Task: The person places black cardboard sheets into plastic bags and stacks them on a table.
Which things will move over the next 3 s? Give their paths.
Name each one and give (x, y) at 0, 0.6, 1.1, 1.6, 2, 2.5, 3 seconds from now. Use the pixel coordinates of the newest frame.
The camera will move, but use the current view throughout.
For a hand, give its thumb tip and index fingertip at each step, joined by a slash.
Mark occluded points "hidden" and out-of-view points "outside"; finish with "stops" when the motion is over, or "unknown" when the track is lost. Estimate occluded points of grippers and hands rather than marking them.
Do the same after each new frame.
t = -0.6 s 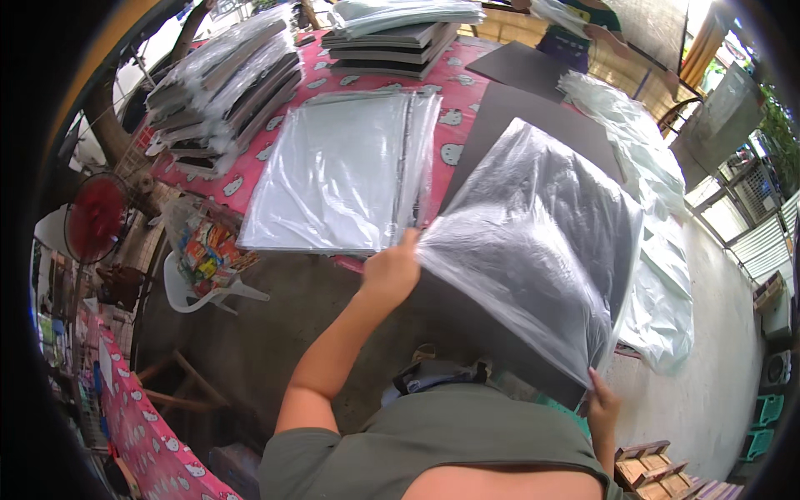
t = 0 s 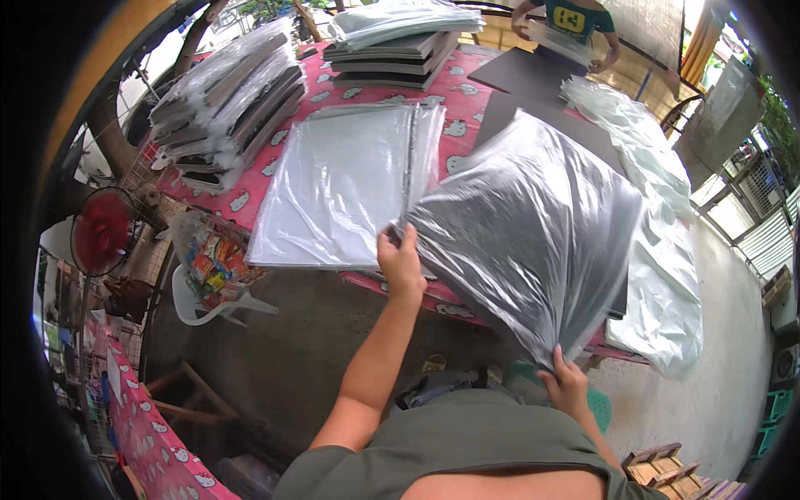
black cardboard sheet in clear plastic bag: (528, 227) (329, 187) (351, 182) (373, 173) stops
left hand: (399, 227)/(385, 224) (256, 254)/(249, 252) (263, 242)/(257, 245) (396, 266)/(388, 223) (374, 260)/(404, 230) (377, 258)/(396, 246) (382, 257)/(403, 244)
right hand: (540, 376)/(557, 346) (382, 275)/(395, 246) (615, 300)/(622, 291) (657, 319)/(658, 322) (650, 319)/(651, 320) (643, 320)/(644, 323) (641, 322)/(642, 324)

